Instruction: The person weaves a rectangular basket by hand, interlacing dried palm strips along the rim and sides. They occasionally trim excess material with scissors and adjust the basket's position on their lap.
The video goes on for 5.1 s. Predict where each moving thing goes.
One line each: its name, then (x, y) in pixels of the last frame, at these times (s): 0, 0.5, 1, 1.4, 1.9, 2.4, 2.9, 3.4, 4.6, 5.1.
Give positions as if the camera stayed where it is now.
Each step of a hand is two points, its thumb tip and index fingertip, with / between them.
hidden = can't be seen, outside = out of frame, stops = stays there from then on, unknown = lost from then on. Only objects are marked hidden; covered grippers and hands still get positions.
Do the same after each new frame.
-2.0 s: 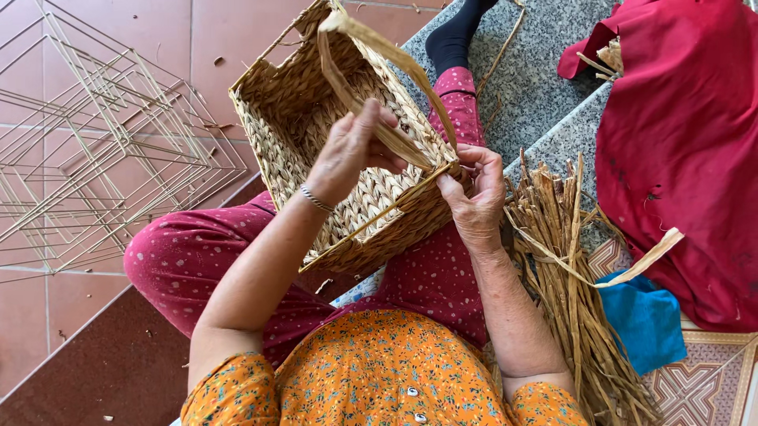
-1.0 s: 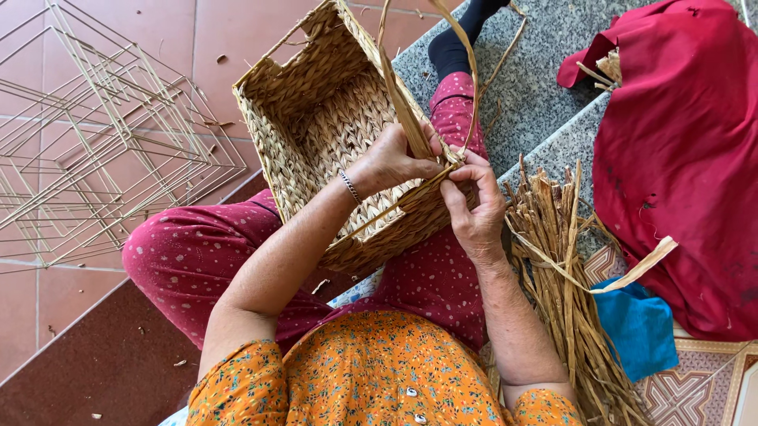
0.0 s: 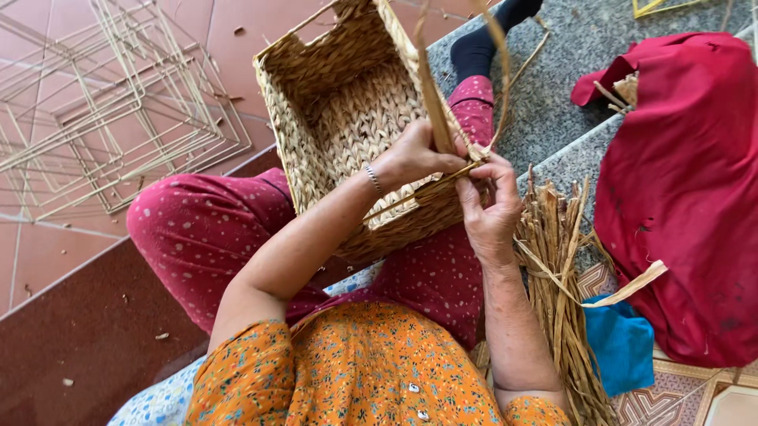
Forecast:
rectangular woven basket: (365, 128) (379, 121) (378, 117) (377, 116) (385, 119) (388, 126) (409, 134) (408, 130) (358, 169) (366, 179)
long dried palm strip: (432, 24) (413, 42) (477, 40) (470, 133) (467, 270) (488, 271) (474, 217) (497, 237) (345, 73) (358, 66)
left hand: (463, 166)/(462, 154) (466, 176)/(476, 153) (464, 182)/(482, 150) (467, 182)/(484, 152) (461, 182)/(479, 153) (481, 160)/(471, 155) (457, 173)/(471, 159) (459, 189)/(468, 163) (308, 2)/(314, 6) (302, 20)/outside
right hand: (459, 178)/(475, 170) (472, 166)/(481, 165) (482, 218)/(489, 211) (497, 281)/(499, 280) (497, 376)/(491, 374) (488, 251)/(489, 236) (469, 218)/(476, 229) (498, 232)/(487, 244) (453, 197)/(459, 183) (471, 192)/(474, 192)

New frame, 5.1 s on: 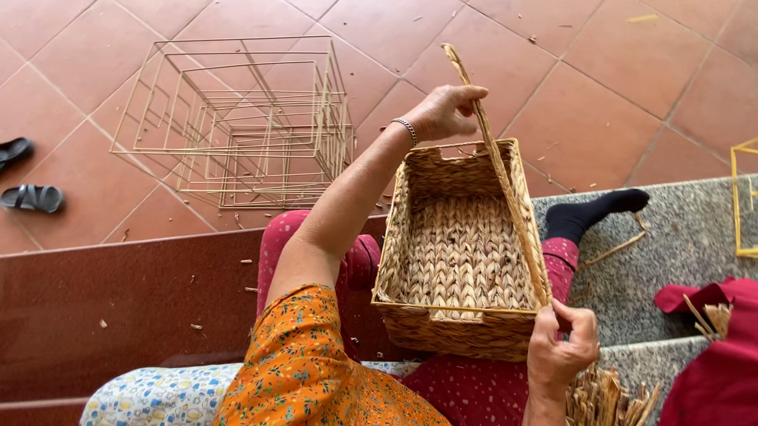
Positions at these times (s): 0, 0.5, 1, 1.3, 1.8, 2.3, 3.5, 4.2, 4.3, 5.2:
rectangular woven basket: (462, 251) (477, 245) (507, 227) (504, 220) (497, 220) (498, 220) (505, 216) (515, 222) (512, 221) (507, 220)
long dried palm strip: (497, 166) (533, 156) (557, 186) (553, 169) (567, 172) (562, 166) (525, 375) (542, 373) (541, 369) (500, 185)
left hand: (473, 119)/(489, 84) (497, 135)/(496, 153) (552, 290)/(563, 270) (552, 284)/(562, 269) (553, 292)/(563, 278) (550, 285)/(555, 279) (548, 289)/(556, 246) (550, 290)/(565, 282) (555, 288)/(565, 277) (498, 169)/(502, 178)
right hand: (553, 307)/(556, 307) (549, 317)/(572, 304) (560, 313)/(582, 297) (555, 302)/(579, 291) (551, 303)/(580, 295) (552, 299)/(566, 302) outside (540, 335)/(542, 338) (537, 330)/(542, 343) (547, 294)/(588, 275)

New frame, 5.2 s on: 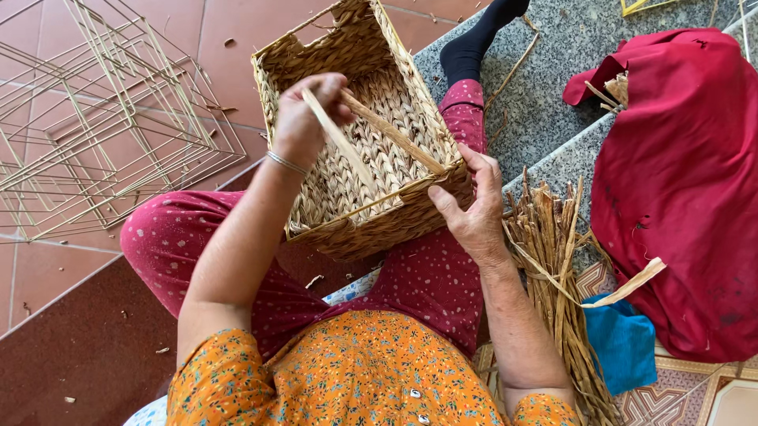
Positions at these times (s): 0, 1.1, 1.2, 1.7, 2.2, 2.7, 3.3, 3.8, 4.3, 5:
long dried palm strip: (341, 95) (332, 103) (333, 101) (353, 83) (340, 123) (373, 126) (347, 114) (385, 136) (455, 260) (438, 241)
left hand: (329, 78)/(339, 85) (248, 39)/(250, 29) (241, 36)/(243, 28) (363, 108)/(375, 132) (418, 178)/(424, 166) (427, 182)/(423, 168) (429, 173)/(428, 172) (425, 182)/(427, 170) (429, 178)/(435, 167) (426, 179)/(428, 170)
right hand: (432, 189)/(462, 149) (431, 186)/(459, 157) (433, 186)/(459, 157) (427, 192)/(464, 157) (428, 190)/(467, 155) (424, 188)/(445, 184) (425, 188)/(435, 184) (452, 254)/(453, 257) (494, 359)/(479, 338) (427, 229)/(439, 247)

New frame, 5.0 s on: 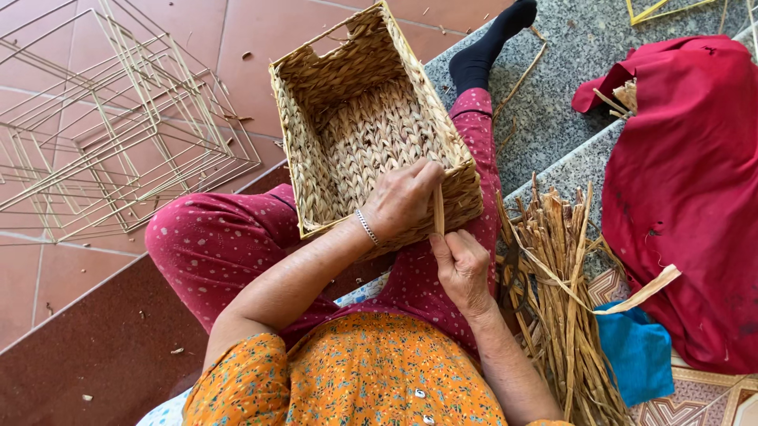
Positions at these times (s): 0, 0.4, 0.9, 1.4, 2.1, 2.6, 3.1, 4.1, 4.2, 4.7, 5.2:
long dried palm strip: (445, 246) (433, 241) (382, 147) (344, 101) (358, 103) (367, 115) (395, 111) (399, 138) (425, 193) (452, 261) (475, 237)
left hand: (434, 185)/(435, 176) (433, 194)/(436, 174) (392, 138)/(400, 150) (291, 47)/(278, 39) (316, 80)/(333, 95) (416, 179)/(420, 157) (430, 184)/(432, 166) (425, 162)/(424, 172) (424, 172)/(426, 171) (405, 189)/(402, 186) (434, 176)/(442, 186)
right hand: (434, 234)/(446, 252) (427, 265)/(422, 271) (439, 184)/(450, 155) (432, 188)/(459, 160) (435, 190)/(461, 160) (430, 191)/(461, 162) (422, 192)/(463, 157) (443, 251)/(453, 256) (459, 290)/(466, 291) (491, 351)/(488, 344) (467, 190)/(461, 202)

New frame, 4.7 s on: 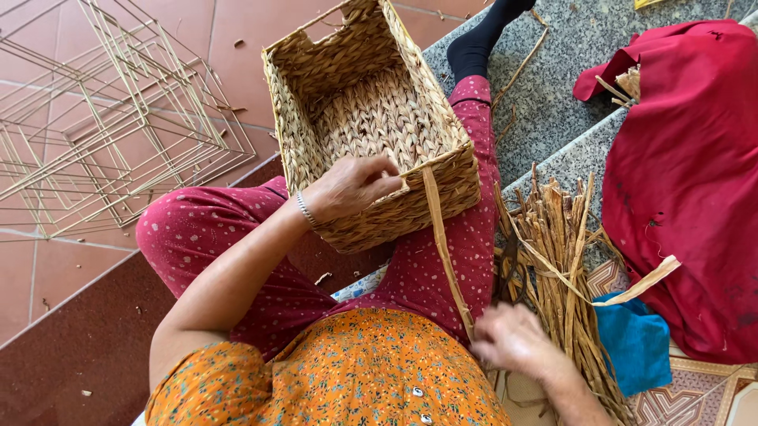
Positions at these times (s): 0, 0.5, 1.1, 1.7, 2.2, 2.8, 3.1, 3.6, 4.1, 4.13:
rectangular woven basket: (367, 128) (362, 132) (363, 121) (360, 114) (363, 117) stops
long dried palm strip: (445, 254) (468, 231) (459, 212) (341, 153) (321, 94) (338, 84) (368, 95) (376, 102) stops
left hand: (395, 183)/(392, 180) (426, 169)/(434, 179) (429, 171)/(432, 158) (370, 121)/(380, 120) (270, 67)/(209, 41) (279, 48)/(322, 66) (430, 130)/(428, 129) (442, 137)/(440, 131) stops
right hand: (483, 344)/(481, 336) (460, 184)/(454, 195) (448, 196)/(461, 219) (469, 117)/(493, 77) (459, 150)/(485, 86) (453, 149)/(485, 88) (453, 149)/(485, 89) (448, 144)/(490, 92) (446, 143)/(475, 120) (445, 144)/(470, 126)

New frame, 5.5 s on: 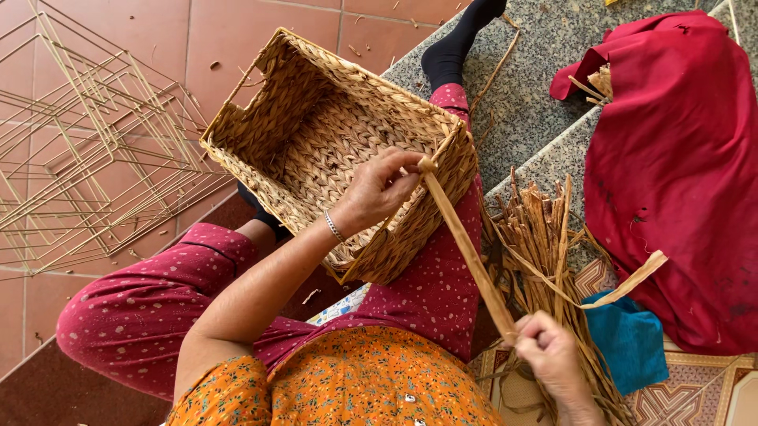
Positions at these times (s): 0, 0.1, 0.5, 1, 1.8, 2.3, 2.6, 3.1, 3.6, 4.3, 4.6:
long dried palm strip: (469, 254) (464, 263) (448, 253) (436, 238) (363, 225) (413, 230) (442, 254) (448, 264) (321, 168) (420, 234) (372, 291)
left hand: (420, 177)/(429, 169) (422, 181)/(428, 170) (413, 185)/(419, 161) (415, 191)/(415, 162) (381, 221)/(379, 223) (376, 165)/(374, 153) (413, 202)/(414, 183) (410, 209)/(409, 168) (371, 194)/(371, 211) (406, 235)/(399, 196) (410, 235)/(403, 202)
right hand: (522, 342)/(525, 343) (500, 343)/(502, 344) (463, 229)/(455, 214) (428, 228)/(436, 243) (406, 214)/(397, 192) (416, 232)/(417, 241) (435, 257)/(443, 271) (439, 286)/(450, 297) (417, 201)/(408, 183) (408, 258)/(426, 261) (366, 322)/(385, 308)

